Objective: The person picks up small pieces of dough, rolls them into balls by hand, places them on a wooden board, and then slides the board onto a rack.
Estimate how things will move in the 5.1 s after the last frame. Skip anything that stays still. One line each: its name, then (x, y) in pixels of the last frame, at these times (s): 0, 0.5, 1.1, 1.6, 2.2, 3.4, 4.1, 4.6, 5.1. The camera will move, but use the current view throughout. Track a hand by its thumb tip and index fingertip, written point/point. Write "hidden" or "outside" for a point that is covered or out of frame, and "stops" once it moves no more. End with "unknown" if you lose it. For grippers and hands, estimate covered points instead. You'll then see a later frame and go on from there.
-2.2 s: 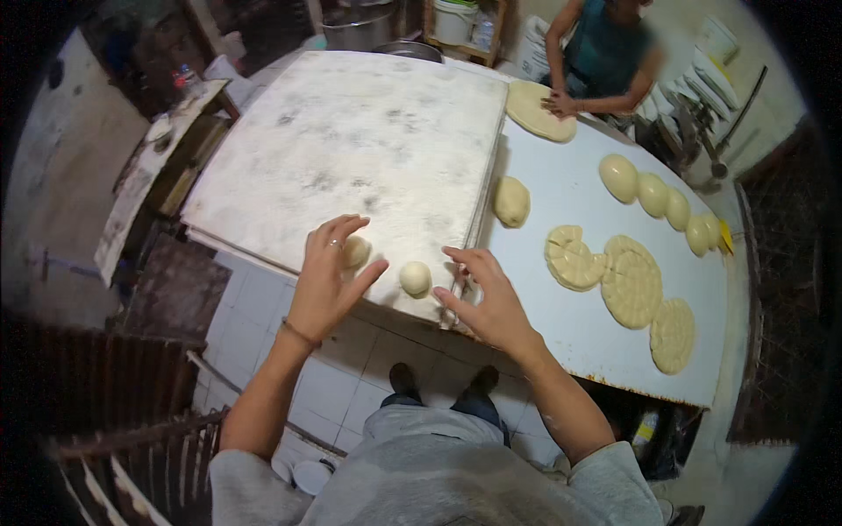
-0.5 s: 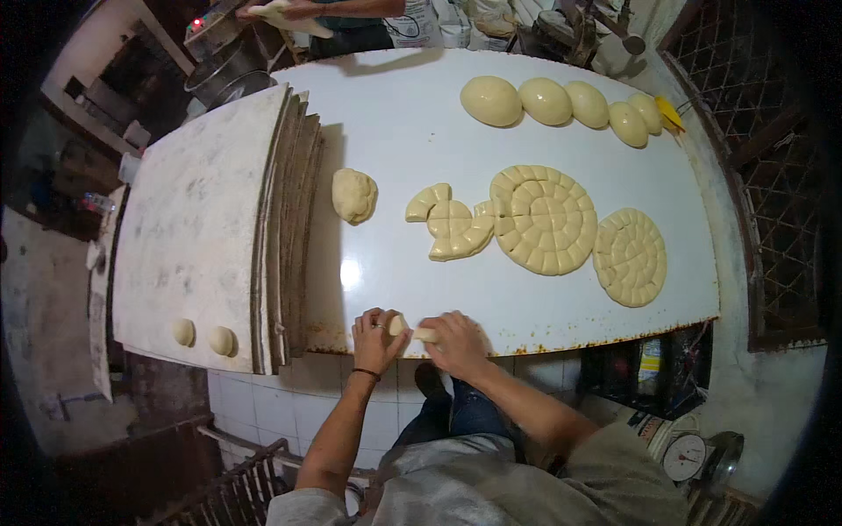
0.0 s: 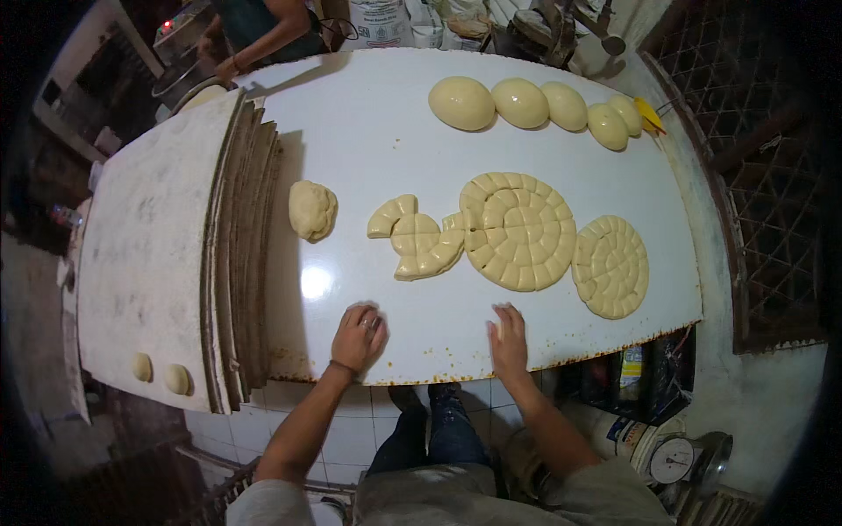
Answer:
small dough ball: (364, 326) (379, 355) (390, 339) (367, 319) (370, 342) (401, 341) (102, 333) (101, 348) (101, 348)
small dough ball: (504, 329) (493, 362) (472, 349) (498, 322) (500, 335) (490, 339) (120, 349) (120, 357) (120, 357)
left hand: (385, 327)/(386, 313) (384, 350)/(387, 337) (390, 339)/(393, 325) (383, 320)/(382, 310) (389, 338)/(388, 326) (412, 344)/(407, 334) (97, 338)/(88, 323) (407, 341)/(393, 321) (391, 346)/(382, 349)
right hand: (484, 332)/(490, 313) (476, 351)/(478, 332) (460, 345)/(463, 327) (472, 323)/(476, 310) (478, 334)/(483, 321) (474, 335)/(478, 325) (117, 365)/(110, 340) (468, 323)/(465, 319) (429, 286)/(423, 298)

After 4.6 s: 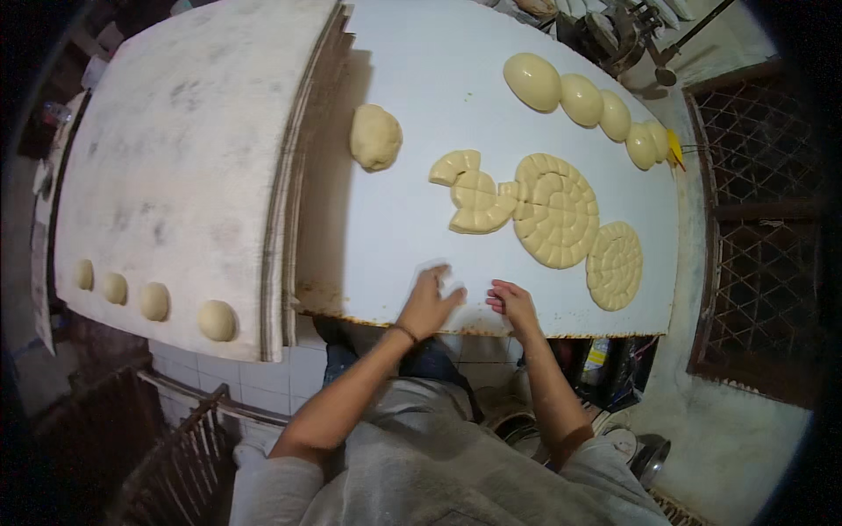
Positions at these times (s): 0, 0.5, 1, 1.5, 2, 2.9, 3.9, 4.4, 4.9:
small dough ball: hidden (445, 284) (430, 299) (420, 261) (434, 287) (425, 259) (419, 271) (436, 271) (419, 276)
small dough ball: hidden (476, 237) (501, 315) (528, 291) (499, 309) (532, 294) (523, 295) (506, 300) (522, 293)
left hand: (462, 292)/(447, 270) (433, 292)/(423, 293) (437, 301)/(443, 284) (439, 265)/(442, 256) (437, 289)/(446, 277) (436, 273)/(442, 262) (435, 272)/(438, 264) (444, 273)/(446, 261) (435, 277)/(433, 267)
right hand: (497, 283)/(491, 279) (472, 241)/(459, 250) (482, 312)/(488, 289) (504, 286)/(510, 270) (483, 304)/(486, 289) (511, 286)/(517, 274) (504, 290)/(511, 277) (492, 296)/(496, 283) (504, 292)/(510, 279)

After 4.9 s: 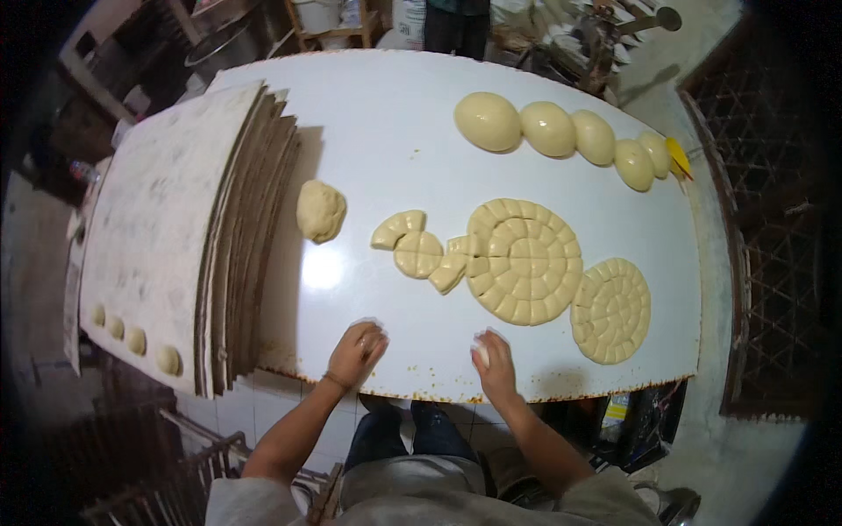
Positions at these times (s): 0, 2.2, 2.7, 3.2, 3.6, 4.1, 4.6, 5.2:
small dough ball: (367, 343) (76, 315) stops
small dough ball: (483, 355) (84, 319) stops
small dough ball: hidden hidden (372, 238) (391, 322) (359, 364) (354, 331) (368, 356) (371, 312)
small dough ball: hidden hidden (446, 273) (440, 340) (440, 385) (463, 349) (436, 372) (444, 333)
left hand: (382, 343)/(380, 334) (160, 456)/(169, 434) (378, 241)/(359, 235) (410, 334)/(412, 309) (372, 371)/(381, 359) (368, 335)/(372, 324) (381, 362)/(387, 353) (384, 312)/(386, 300)
right hand: (463, 355)/(469, 340) (338, 275)/(347, 265) (431, 278)/(457, 274) (418, 344)/(426, 320) (421, 383)/(425, 368) (449, 341)/(454, 325) (419, 369)/(419, 356) (427, 331)/(431, 318)

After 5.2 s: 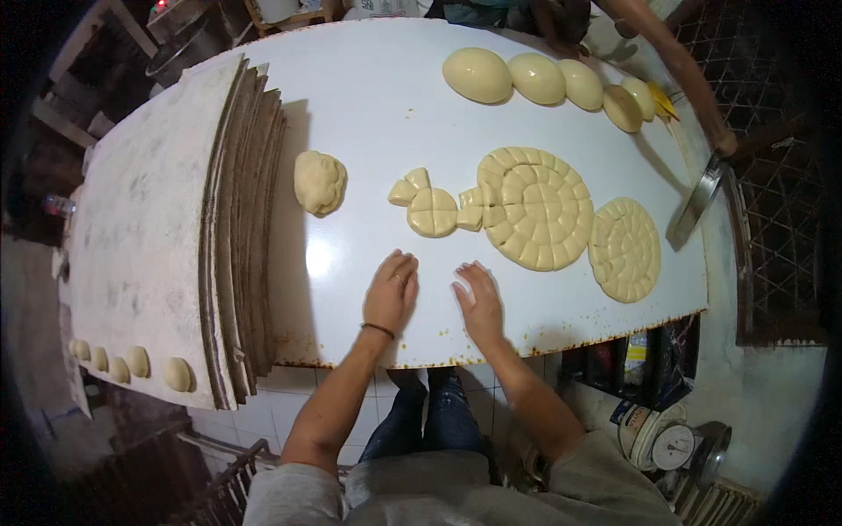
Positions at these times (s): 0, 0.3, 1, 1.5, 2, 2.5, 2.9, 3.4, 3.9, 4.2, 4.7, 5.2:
small dough ball: (396, 279) (388, 286) (385, 288) (389, 333) (138, 280) (135, 289) stops
small dough ball: (474, 291) (488, 289) (483, 288) (502, 323) (162, 280) (161, 292) stops
small dough ball: hidden hidden hidden hidden hidden hidden (420, 226) (381, 323) (374, 331) (364, 337) (402, 280) (366, 331)
small dough ball: hidden hidden hidden hidden hidden hidden (447, 226) (477, 315) (501, 319) (494, 327) (483, 284) (496, 328)
left hand: (410, 277)/(409, 263) (404, 284)/(405, 272) (400, 282)/(396, 272) (395, 335)/(389, 323) (141, 295)/(137, 266) (157, 386)/(141, 348) (415, 254)/(391, 239) (383, 325)/(371, 319) (382, 330)/(384, 318) (378, 341)/(383, 333) (417, 290)/(418, 275) (380, 336)/(380, 326)
right hand: (455, 291)/(458, 277) (469, 286)/(474, 271) (464, 289)/(467, 273) (491, 322)/(494, 314) (161, 302)/(159, 261) (195, 404)/(176, 361) (460, 263)/(450, 265) (471, 325)/(476, 335) (488, 319)/(497, 303) (482, 329)/(482, 309) (461, 294)/(465, 275) (483, 332)/(480, 317)

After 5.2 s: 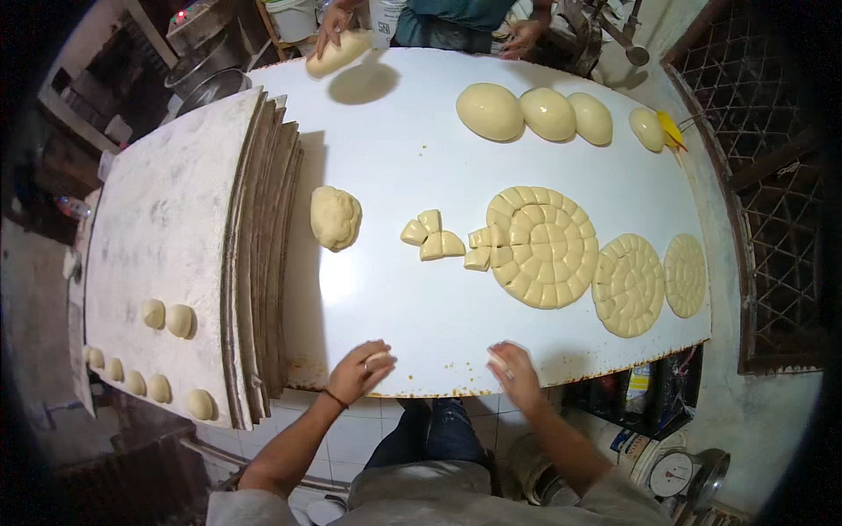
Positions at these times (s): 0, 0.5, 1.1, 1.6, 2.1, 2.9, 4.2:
small dough ball: (376, 359) (402, 313) (386, 325) (413, 345) (390, 383) (108, 307) (111, 303)
small dough ball: (501, 362) (492, 321) (506, 327) (489, 352) (498, 356) (125, 306) (125, 306)
small dough ball: (432, 246) (432, 246) (432, 246) (432, 246) (432, 246) (432, 246) (426, 324)
small dough ball: (453, 245) (453, 245) (453, 245) (453, 245) (453, 245) (453, 245) (485, 325)
left hand: (390, 365)/(390, 355) (418, 312)/(419, 301) (405, 325)/(403, 314) (429, 342)/(426, 333) (396, 384)/(396, 379) (105, 316)/(100, 291) (442, 328)/(439, 305)
right hand: (488, 364)/(487, 350) (474, 318)/(477, 301) (483, 325)/(487, 310) (473, 352)/(473, 342) (492, 351)/(491, 348) (164, 328)/(162, 280) (474, 343)/(474, 321)

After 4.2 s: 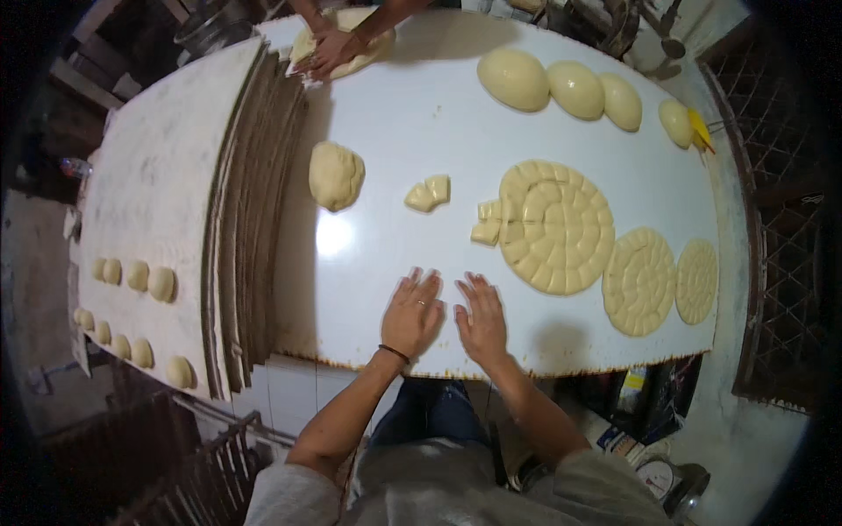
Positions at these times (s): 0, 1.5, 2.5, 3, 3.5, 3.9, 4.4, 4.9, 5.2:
small dough ball: (416, 302) (380, 345) (399, 319) (378, 310) (395, 316) (175, 339) (82, 259) stops
small dough ball: (479, 309) (483, 354) (480, 337) (504, 315) (490, 321) (409, 276) (82, 256) (90, 265) (90, 265)
small dough piece: (418, 197) (418, 197) (418, 197) (418, 197) (418, 197) (418, 197) (418, 197) (418, 197) (433, 206)
small dough piece: (438, 188) (438, 188) (438, 188) (438, 188) (438, 188) (438, 188) (438, 188) (438, 188) (454, 196)
left hand: (433, 308)/(433, 283) (391, 346)/(392, 334) (413, 322)/(412, 311) (395, 311)/(393, 303) (407, 322)/(403, 307) (175, 375)/(185, 321) (82, 268)/(74, 250) (255, 430)/(257, 427) (313, 414)/(312, 409)
right hand: (466, 326)/(468, 303) (464, 353)/(464, 336) (462, 337)/(462, 321) (489, 315)/(489, 301) (477, 317)/(481, 305) (397, 291)/(403, 258) (82, 273)/(79, 251) (243, 98)/(261, 82) (444, 218)/(428, 194)

